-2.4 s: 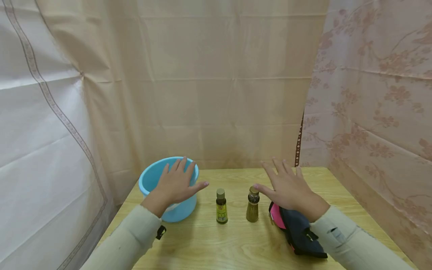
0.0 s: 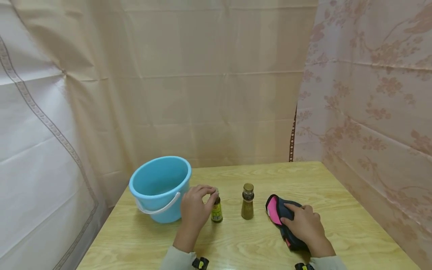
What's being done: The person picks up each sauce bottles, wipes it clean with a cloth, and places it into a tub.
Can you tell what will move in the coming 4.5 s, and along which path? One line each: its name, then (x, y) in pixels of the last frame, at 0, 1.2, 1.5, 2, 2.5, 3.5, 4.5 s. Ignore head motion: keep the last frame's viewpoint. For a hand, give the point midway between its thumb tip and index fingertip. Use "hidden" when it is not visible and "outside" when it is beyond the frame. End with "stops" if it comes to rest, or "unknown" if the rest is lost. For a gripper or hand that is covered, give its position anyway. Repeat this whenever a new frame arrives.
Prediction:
small sauce bottle with yellow-green label: (217, 207) (220, 215) (221, 216) (222, 217) stops
black and pink cloth: (288, 222) (291, 223) (291, 224) (291, 225) (282, 225) (247, 224) (241, 227)
left hand: (217, 192) (221, 200) (222, 201) (223, 202) stops
right hand: (283, 211) (289, 213) (290, 213) (285, 209) (276, 207) (244, 207) (238, 211)

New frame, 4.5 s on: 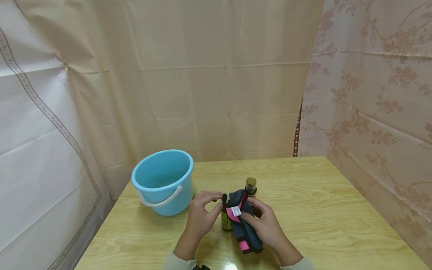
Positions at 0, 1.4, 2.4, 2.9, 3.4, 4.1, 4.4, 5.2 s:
black and pink cloth: (244, 222) (246, 230) (244, 236) (244, 237) (243, 236) (242, 228) (242, 226) (240, 222)
left hand: (225, 199) (232, 208) (227, 201) stops
right hand: (241, 206) (243, 211) (236, 218) (236, 221) (237, 220) (237, 211) (238, 209) (237, 208)

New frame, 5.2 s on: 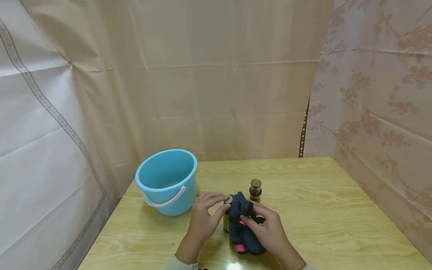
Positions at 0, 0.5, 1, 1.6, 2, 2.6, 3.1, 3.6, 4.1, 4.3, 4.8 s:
black and pink cloth: (244, 224) (245, 225) (245, 230) (248, 234) (248, 238) (248, 239) (248, 239) (247, 234) (246, 231) (246, 229) (245, 227)
right hand: (241, 210) (241, 211) (241, 214) (242, 218) (242, 222) (242, 222) (242, 222) (241, 217) (242, 215) stops

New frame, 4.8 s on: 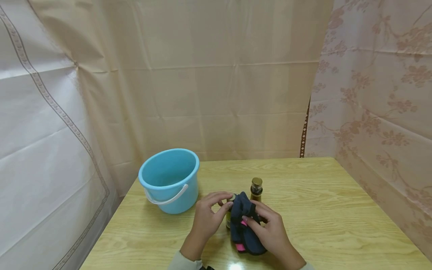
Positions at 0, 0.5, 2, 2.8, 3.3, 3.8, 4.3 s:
black and pink cloth: (246, 224) (246, 227) (251, 236) (251, 237) (250, 231) (248, 227) (246, 225)
right hand: (244, 211) (243, 213) (244, 219) (244, 221) (245, 215) stops

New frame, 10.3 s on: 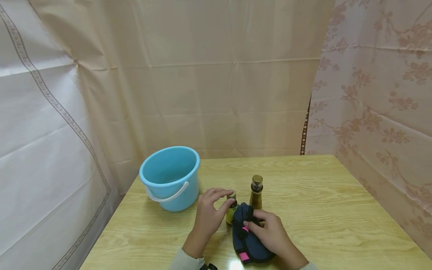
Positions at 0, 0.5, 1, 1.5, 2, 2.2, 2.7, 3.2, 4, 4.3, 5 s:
black and pink cloth: (249, 234) (247, 229) (246, 225) (246, 222) (245, 223) (245, 224) (246, 225) (247, 227) (249, 231) stops

